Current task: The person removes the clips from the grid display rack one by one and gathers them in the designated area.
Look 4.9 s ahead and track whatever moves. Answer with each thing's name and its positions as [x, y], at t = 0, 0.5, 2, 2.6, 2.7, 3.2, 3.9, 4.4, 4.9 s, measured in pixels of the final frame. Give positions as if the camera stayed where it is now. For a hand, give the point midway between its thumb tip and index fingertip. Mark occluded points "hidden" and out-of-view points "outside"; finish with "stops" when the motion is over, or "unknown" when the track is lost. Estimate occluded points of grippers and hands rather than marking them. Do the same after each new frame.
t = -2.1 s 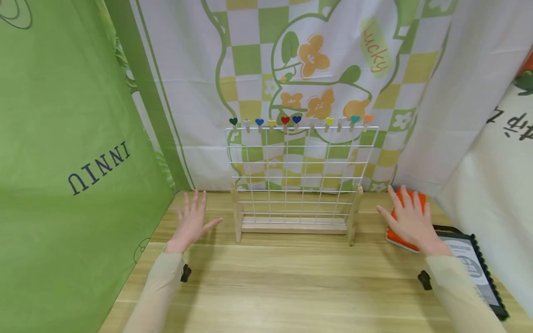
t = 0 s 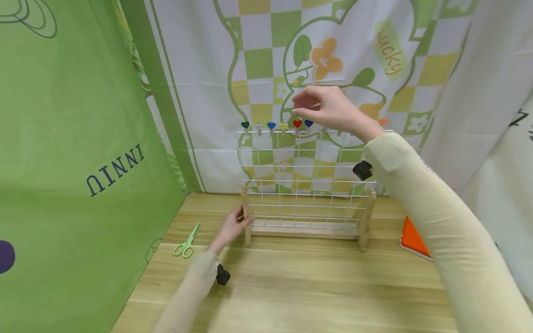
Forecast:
dark green heart clip: [245, 126] [245, 126] [247, 129] [248, 120] [250, 118] [257, 141] [267, 201] [269, 246] [266, 259]
right hand: [296, 109] [268, 116] [248, 126] [250, 117] [251, 115] [260, 139] [270, 200] [271, 241] [269, 253]

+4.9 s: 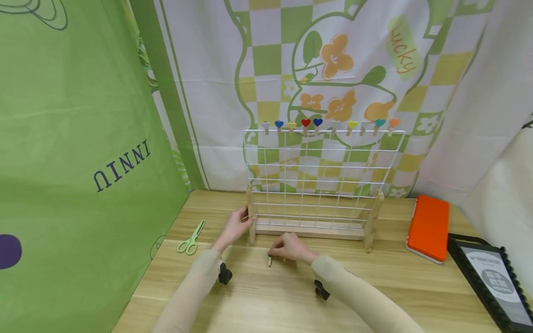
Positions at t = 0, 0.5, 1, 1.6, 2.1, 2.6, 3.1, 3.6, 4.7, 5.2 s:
white heart clip: [266, 127] [266, 127] [266, 127] [266, 127] [267, 128] [266, 128] [267, 122] [275, 141] [283, 244] [283, 257]
right hand: [273, 252] [272, 251] [274, 218] [275, 128] [268, 124] [269, 126] [270, 119] [280, 138] [286, 241] [286, 251]

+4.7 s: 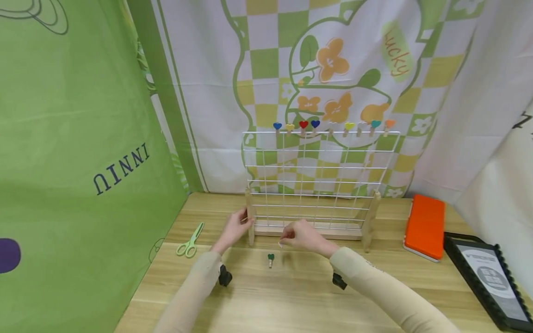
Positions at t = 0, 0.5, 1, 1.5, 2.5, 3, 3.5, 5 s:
white heart clip: [281, 244] [282, 258] stops
light blue heart clip: [277, 127] [277, 127] [277, 127] [277, 127] [277, 127] [276, 127] [275, 125] [290, 243]
right hand: [285, 241] [285, 252] [284, 253] [285, 243] [283, 123] [281, 126] [280, 121] [294, 240]

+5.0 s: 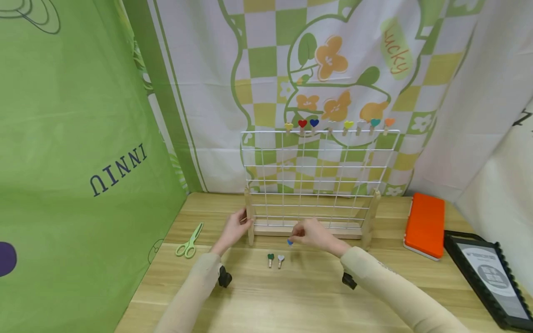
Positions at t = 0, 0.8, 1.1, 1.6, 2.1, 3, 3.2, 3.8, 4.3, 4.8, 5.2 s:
light blue heart clip: [290, 243] [288, 260] stops
pale yellow heart clip: [289, 128] [289, 128] [289, 128] [289, 128] [289, 128] [288, 128] [287, 126] [303, 159] [302, 218] [301, 259] [298, 261]
right hand: [294, 240] [292, 254] [292, 254] [295, 228] [297, 134] [290, 123] [291, 123] [307, 157] [305, 215] [304, 252] [300, 255]

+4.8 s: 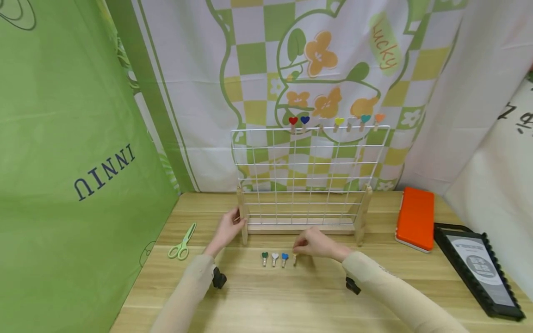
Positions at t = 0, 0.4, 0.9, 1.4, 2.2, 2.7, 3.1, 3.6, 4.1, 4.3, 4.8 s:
red heart clip: [293, 121] [293, 121] [293, 121] [293, 121] [293, 121] [292, 124] [293, 125] [292, 123] [302, 127] [304, 147] [303, 219]
right hand: [297, 250] [294, 253] [294, 253] [294, 239] [298, 118] [295, 123] [295, 124] [294, 118] [304, 123] [307, 146] [305, 215]

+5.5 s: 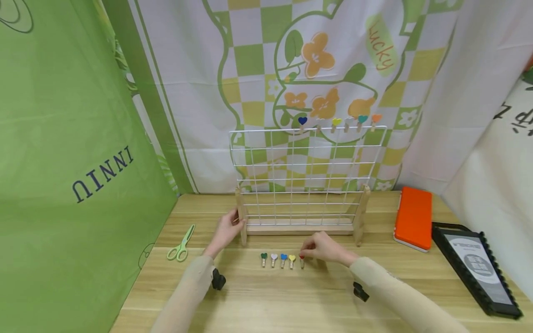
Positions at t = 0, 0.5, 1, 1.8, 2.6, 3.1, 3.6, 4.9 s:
navy blue heart clip: [302, 121] [302, 121] [302, 121] [302, 121] [302, 125] [302, 126] [306, 121] [311, 250]
right hand: [304, 253] [301, 253] [301, 253] [316, 152] [305, 122] [307, 121] [310, 117] [312, 245]

